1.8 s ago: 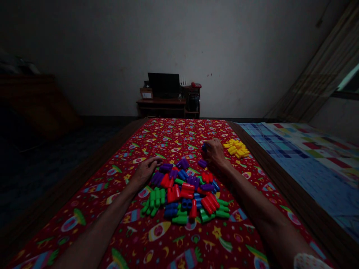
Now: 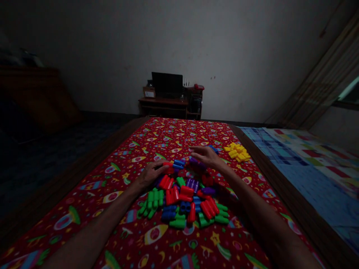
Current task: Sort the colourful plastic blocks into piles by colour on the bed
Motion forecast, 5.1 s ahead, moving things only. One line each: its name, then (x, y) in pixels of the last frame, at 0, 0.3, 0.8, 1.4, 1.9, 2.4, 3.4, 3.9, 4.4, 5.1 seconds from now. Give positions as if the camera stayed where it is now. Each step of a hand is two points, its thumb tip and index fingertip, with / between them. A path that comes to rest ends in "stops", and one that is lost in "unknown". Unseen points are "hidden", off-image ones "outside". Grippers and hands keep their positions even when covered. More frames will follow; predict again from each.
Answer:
blue plastic block: (179, 164) (186, 155) (216, 150) (217, 151) (217, 151) (217, 151) hidden hidden hidden hidden
blue plastic block: hidden hidden hidden hidden hidden (209, 180) (212, 156) (213, 157) stops
blue plastic block: (185, 207) (185, 207) (185, 207) (185, 207) (185, 207) (185, 207) (185, 207) (185, 207) (185, 207) (220, 149)
left hand: (169, 166)/(171, 167) (168, 164)/(170, 164) (169, 165)/(171, 164) (166, 162)/(171, 160) (167, 162)/(172, 162) (167, 162)/(171, 163) (170, 165)/(171, 169) (170, 165)/(170, 170) (168, 160)/(172, 157) (166, 160)/(171, 157)
right hand: (190, 155)/(187, 152) (187, 158)/(186, 159) (217, 147)/(216, 153) (191, 181)/(187, 181) (212, 188)/(208, 186) (216, 178)/(213, 176) (215, 156)/(212, 155) (210, 154)/(206, 157) (192, 180)/(188, 181) (223, 148)/(221, 148)

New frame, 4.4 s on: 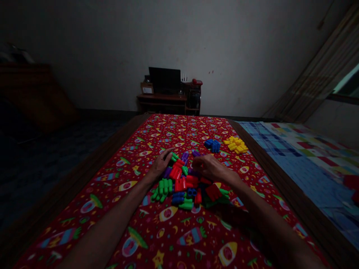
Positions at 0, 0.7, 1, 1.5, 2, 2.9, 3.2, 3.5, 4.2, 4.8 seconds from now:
blue plastic block: (191, 193) (220, 142) (221, 144) (217, 147) hidden hidden hidden hidden hidden hidden
blue plastic block: (178, 198) (178, 198) (178, 198) (178, 198) (174, 197) (218, 147) (215, 150) hidden hidden hidden
blue plastic block: (202, 189) (202, 189) (202, 189) (202, 189) (202, 189) (202, 189) (202, 189) (202, 189) (198, 170) (195, 155)
left hand: (173, 153)/(176, 150) (171, 153)/(175, 150) (172, 152)/(176, 152) (172, 153)/(176, 154) (173, 153)/(177, 154) (173, 153)/(177, 154) (173, 154)/(178, 155) (173, 153)/(176, 154) (173, 153)/(177, 154) (182, 159)/(184, 158)
right hand: (196, 170)/(192, 170) (222, 141)/(221, 141) (223, 145)/(221, 146) (221, 146)/(218, 142) (177, 202)/(172, 196) (217, 146)/(218, 143) (218, 148)/(216, 151) (215, 194)/(211, 188) (204, 203)/(202, 193) (188, 168)/(195, 159)

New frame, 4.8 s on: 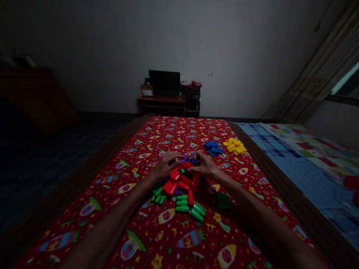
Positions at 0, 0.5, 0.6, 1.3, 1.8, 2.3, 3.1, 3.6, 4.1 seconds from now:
blue plastic block: (194, 158) (216, 143) (217, 143) (215, 146) hidden hidden hidden hidden hidden
purple plastic block: hidden hidden hidden hidden hidden (189, 169) (245, 160) hidden hidden
purple plastic block: hidden hidden hidden hidden hidden (161, 168) (175, 158) (240, 159) (247, 166)
green plastic block: (224, 201) (224, 201) (224, 201) (224, 202) (206, 194) stops
left hand: (181, 161)/(183, 160) (178, 160)/(180, 162) (176, 158)/(179, 161) (169, 155)/(173, 151) (170, 166)/(173, 156) (174, 184)/(177, 175) (178, 160)/(178, 154) (181, 161)/(183, 159) (182, 163)/(183, 160)
right hand: (187, 170)/(194, 161) (214, 140)/(213, 144) (216, 140)/(216, 146) (214, 180)/(211, 167) (198, 152)/(193, 148) (193, 173)/(191, 174) (244, 160)/(240, 158) (234, 159)/(231, 161) (252, 159)/(252, 157)

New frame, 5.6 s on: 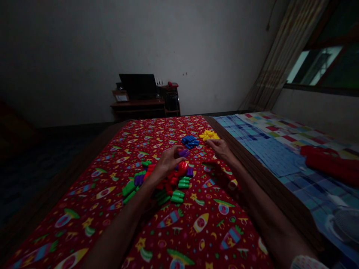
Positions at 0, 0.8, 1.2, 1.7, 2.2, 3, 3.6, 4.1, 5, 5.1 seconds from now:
purple plastic block: (184, 152) (196, 170) (215, 143) (222, 151) hidden hidden hidden hidden hidden hidden
purple plastic block: hidden (177, 165) (174, 156) (185, 158) (217, 147) hidden hidden hidden hidden hidden
purple plastic block: (190, 172) (190, 172) (190, 172) (190, 172) (192, 173) (206, 148) hidden hidden hidden hidden
purple plastic block: hidden hidden hidden hidden hidden hidden (160, 166) (158, 161) (157, 155) (156, 155)
purple plastic block: hidden hidden hidden hidden hidden hidden hidden (165, 177) (164, 174) (164, 167)
left hand: (186, 159)/(185, 149) (176, 169)/(177, 168) (174, 159)/(174, 158) (184, 159)/(185, 158) (192, 179)/(194, 173) (190, 160)/(190, 156) (162, 172)/(165, 168) (155, 163)/(157, 159) (161, 156)/(160, 153) (161, 156)/(159, 153)
right hand: (206, 142)/(203, 147) (197, 173)/(194, 170) (214, 148)/(213, 145) (197, 150)/(194, 152) (219, 149)/(217, 146) (207, 148)/(204, 149) (207, 146)/(204, 147) (181, 176)/(178, 176) (166, 178)/(165, 174) (167, 170)/(168, 168)

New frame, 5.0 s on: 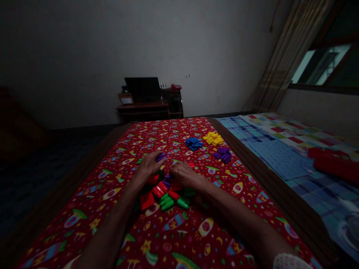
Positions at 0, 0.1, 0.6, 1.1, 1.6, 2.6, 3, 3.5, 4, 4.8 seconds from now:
purple plastic block: (161, 157) (161, 157) (163, 158) (177, 161) (224, 149) hidden hidden hidden hidden hidden
purple plastic block: (169, 176) (169, 169) (219, 151) (222, 152) hidden hidden hidden hidden hidden hidden
purple plastic block: hidden hidden hidden hidden hidden (186, 155) (229, 148) (228, 151) hidden hidden
purple plastic block: (167, 184) (167, 184) (167, 184) hidden hidden (160, 193) (162, 188) (172, 177) (205, 144) (221, 154)
left hand: (165, 158)/(165, 155) (165, 158)/(164, 154) (167, 159)/(166, 155) (182, 165)/(180, 150) (169, 177)/(172, 171) (155, 190)/(158, 189) (160, 192)/(159, 191) (172, 177)/(172, 177) (170, 163)/(170, 161) (123, 163)/(128, 161)
right hand: (170, 180)/(169, 176) (171, 172)/(172, 170) (219, 149)/(222, 149) (182, 161)/(180, 163) (226, 149)/(225, 150) (187, 161)/(185, 154) (231, 148)/(229, 145) (230, 146)/(227, 145) (208, 149)/(206, 150) (213, 144)/(213, 149)

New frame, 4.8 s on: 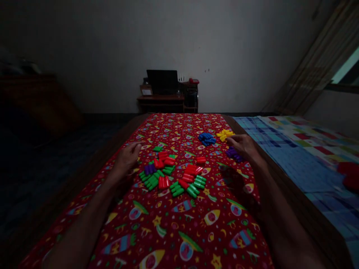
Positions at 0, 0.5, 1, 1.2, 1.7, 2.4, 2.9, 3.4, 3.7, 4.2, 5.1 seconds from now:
purple plastic block: (149, 170) (153, 167) (194, 153) (221, 152) (233, 150) (235, 157) hidden hidden hidden hidden hidden
purple plastic block: hidden hidden hidden hidden hidden hidden (251, 167) (251, 167) (244, 159) (245, 159) (242, 156)
red plastic block: (201, 161) (201, 161) (201, 161) (201, 161) (201, 161) (201, 161) (197, 161) (206, 156) stops
left hand: (142, 147)/(145, 146) (159, 171)/(158, 161) (186, 165)/(187, 151) (171, 156)/(173, 148) (151, 153)/(153, 150) (175, 155)/(178, 157) (180, 198)/(187, 181) (180, 178)/(184, 173) stops
right hand: (227, 140)/(225, 146) (193, 162)/(190, 158) (199, 154)/(196, 148) (222, 150)/(221, 151) (236, 150)/(236, 149) (184, 175)/(182, 164) (199, 165)/(195, 160) (209, 157)/(207, 158) (239, 159)/(239, 157) (250, 163)/(247, 161) (247, 158)/(243, 158)

